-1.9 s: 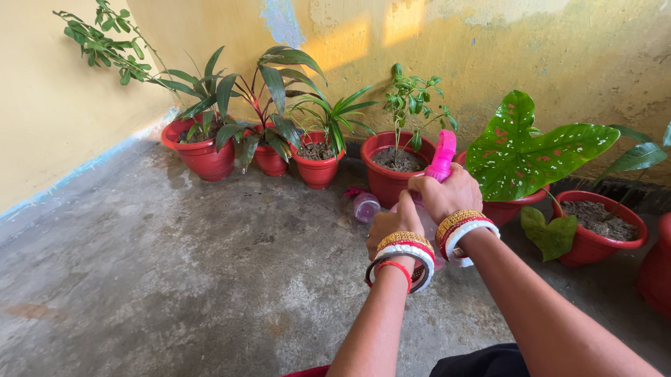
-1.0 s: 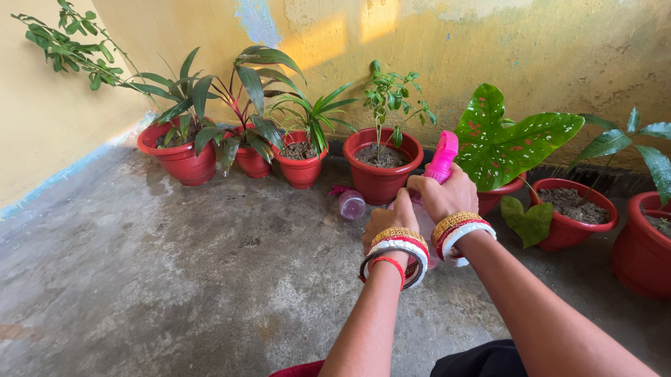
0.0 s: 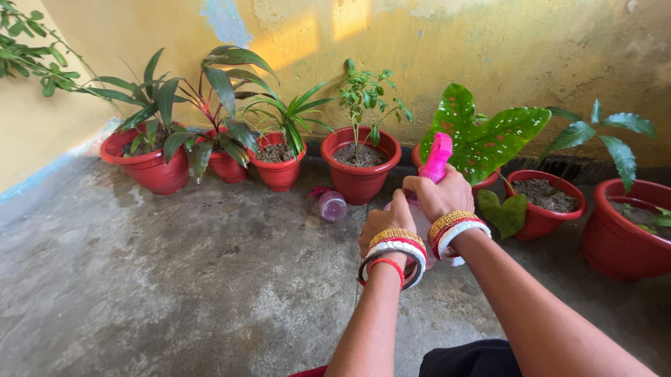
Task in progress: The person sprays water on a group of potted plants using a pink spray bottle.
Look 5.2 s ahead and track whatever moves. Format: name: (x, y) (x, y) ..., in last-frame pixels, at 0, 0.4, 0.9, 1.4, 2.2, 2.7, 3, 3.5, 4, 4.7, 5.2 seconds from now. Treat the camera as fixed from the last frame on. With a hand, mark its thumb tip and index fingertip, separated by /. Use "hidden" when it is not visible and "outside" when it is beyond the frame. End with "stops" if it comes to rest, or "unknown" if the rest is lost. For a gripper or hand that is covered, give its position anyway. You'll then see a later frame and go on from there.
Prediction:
pink spray bottle: (423, 201) (438, 199) (462, 200) (462, 211) (508, 219) (529, 224) (545, 231) (570, 237) (588, 243) (631, 264) (670, 273)
left hand: (399, 189)/(390, 223) (416, 190)/(406, 225) (437, 187)/(424, 220) (436, 196)/(420, 228) (483, 204)/(468, 240) (504, 208)/(488, 245) (517, 211)/(498, 246) (543, 217)/(514, 249) (558, 221)/(526, 253) (601, 240)/(565, 271) (640, 251)/(595, 277)
right hand: (409, 185)/(427, 181) (425, 185)/(442, 184) (448, 183)/(462, 182) (448, 191)/(463, 185) (494, 199)/(511, 199) (514, 205)/(536, 208) (529, 209)/(547, 208) (557, 212)/(578, 209) (574, 220)/(595, 224) (619, 237)/(641, 244) (660, 246)/outside

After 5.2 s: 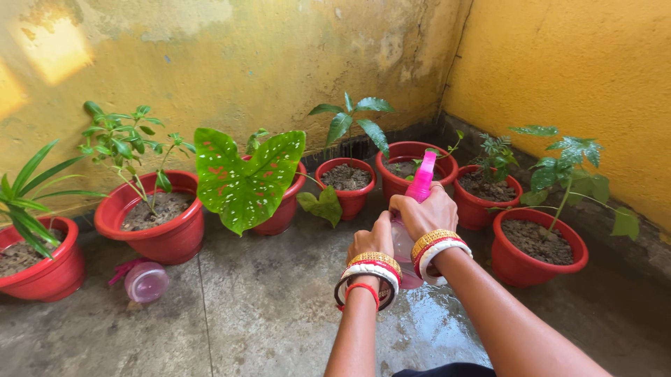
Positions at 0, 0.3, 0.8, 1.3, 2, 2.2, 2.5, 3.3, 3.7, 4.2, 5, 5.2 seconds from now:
pink spray bottle: (411, 218) (426, 217) (432, 219) (436, 220) (447, 220) (453, 221) (452, 223) (415, 219) (399, 217) (388, 217) (359, 223) (353, 222)
left hand: (389, 211)/(379, 241) (408, 208)/(393, 239) (415, 215)/(401, 242) (416, 214)/(407, 245) (427, 210)/(419, 238) (434, 208)/(420, 239) (434, 210)/(419, 239) (396, 212)/(378, 240) (380, 212)/(366, 241) (369, 216)/(360, 248) (339, 221)/(328, 251) (334, 222)/(327, 256)
right hand: (396, 203)/(415, 199) (414, 203)/(433, 199) (413, 202)/(439, 198) (422, 202)/(457, 190) (438, 198)/(479, 192) (446, 199)/(488, 195) (446, 199)/(491, 196) (401, 201)/(432, 193) (385, 201)/(410, 193) (375, 205)/(393, 201) (343, 207)/(362, 201) (339, 213)/(356, 206)

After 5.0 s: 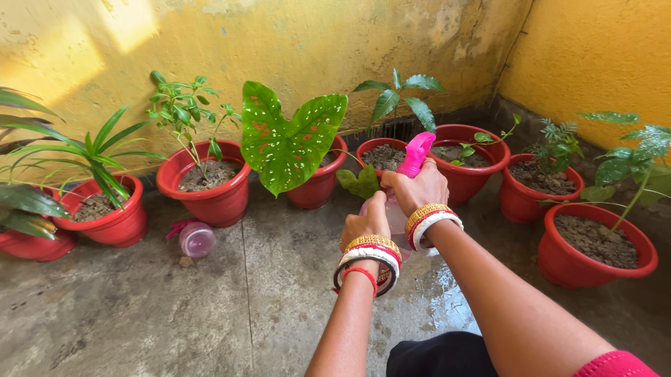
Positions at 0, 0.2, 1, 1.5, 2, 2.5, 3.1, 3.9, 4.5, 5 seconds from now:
pink spray bottle: (402, 197) (395, 196) (362, 193) (339, 190) (318, 197) (301, 207) (294, 209) (252, 226) (235, 224) (226, 225)
left hand: (382, 192)/(368, 223) (377, 193)/(366, 227) (343, 192)/(337, 226) (320, 190)/(309, 225) (289, 189)/(299, 240) (277, 207)/(285, 251) (271, 209)/(281, 256) (228, 231)/(241, 277) (207, 228)/(229, 274) (191, 229)/(217, 275)
right hand: (387, 179)/(406, 176) (382, 185)/(399, 180) (340, 179)/(364, 169) (322, 171)/(339, 167) (295, 181)/(317, 165) (281, 194)/(301, 181) (272, 196)/(288, 178) (232, 215)/(244, 196) (213, 212)/(231, 196) (203, 212)/(229, 198)

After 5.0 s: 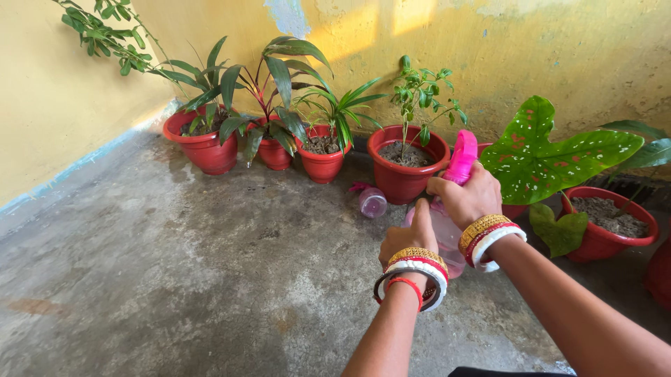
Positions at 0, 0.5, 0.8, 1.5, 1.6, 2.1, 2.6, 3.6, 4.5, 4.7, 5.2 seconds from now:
pink spray bottle: (445, 205) (438, 209) (436, 209) (431, 212) (427, 212) (419, 210) (408, 210) (403, 208) (370, 207) stops
left hand: (424, 195)/(410, 242) (418, 200)/(403, 246) (417, 202)/(399, 245) (412, 205)/(396, 245) (409, 207)/(395, 249) (401, 204)/(390, 247) (387, 205)/(377, 248) (384, 203)/(376, 247) (348, 203)/(348, 245) (342, 205)/(339, 249) (349, 203)/(347, 247)
right hand: (433, 185)/(454, 183) (426, 189)/(444, 185) (423, 190)/(441, 183) (418, 192)/(433, 184) (415, 192)/(431, 185) (407, 191)/(423, 186) (393, 194)/(410, 187) (387, 190)/(401, 183) (355, 190)/(366, 177) (351, 193)/(364, 181) (355, 189)/(371, 176)

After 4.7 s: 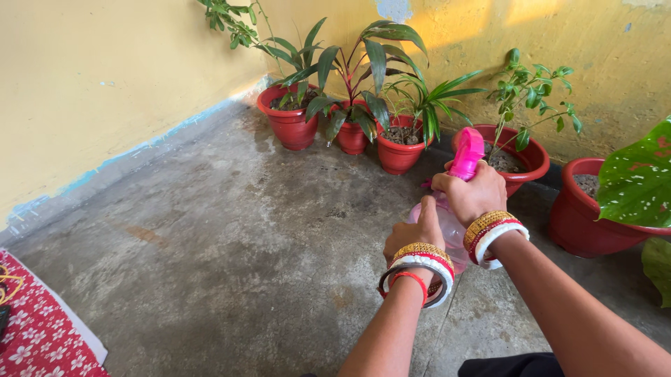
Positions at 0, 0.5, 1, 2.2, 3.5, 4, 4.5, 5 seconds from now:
pink spray bottle: (451, 201) (457, 199) (470, 202) (432, 197) (392, 195) (381, 195) (386, 192) (413, 192)
left hand: (428, 193)/(412, 237) (436, 192)/(421, 237) (450, 195)/(435, 245) (410, 194)/(399, 239) (371, 194)/(361, 240) (360, 194)/(351, 239) (368, 192)/(356, 238) (394, 191)/(377, 234)
right hand: (438, 182)/(452, 172) (444, 178)/(461, 168) (458, 184)/(474, 176) (419, 182)/(429, 171) (376, 180)/(387, 172) (364, 181)/(377, 173) (369, 178)/(378, 164) (397, 176)/(409, 165)

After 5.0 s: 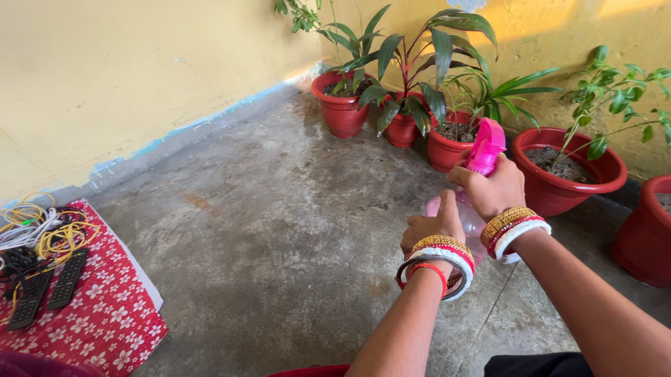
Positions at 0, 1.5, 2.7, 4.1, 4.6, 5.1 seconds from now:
pink spray bottle: (469, 192) (580, 209) (595, 210) (588, 213) (606, 220) (618, 228)
left hand: (450, 188)/(423, 231) (560, 198)/(527, 246) (568, 196)/(525, 244) (560, 197)/(514, 237) (575, 204)/(528, 245) (591, 208)/(542, 250)
right hand: (454, 174)/(467, 164) (567, 185)/(587, 174) (569, 181)/(602, 166) (563, 178)/(589, 173) (588, 191)/(610, 194) (602, 196)/(627, 198)

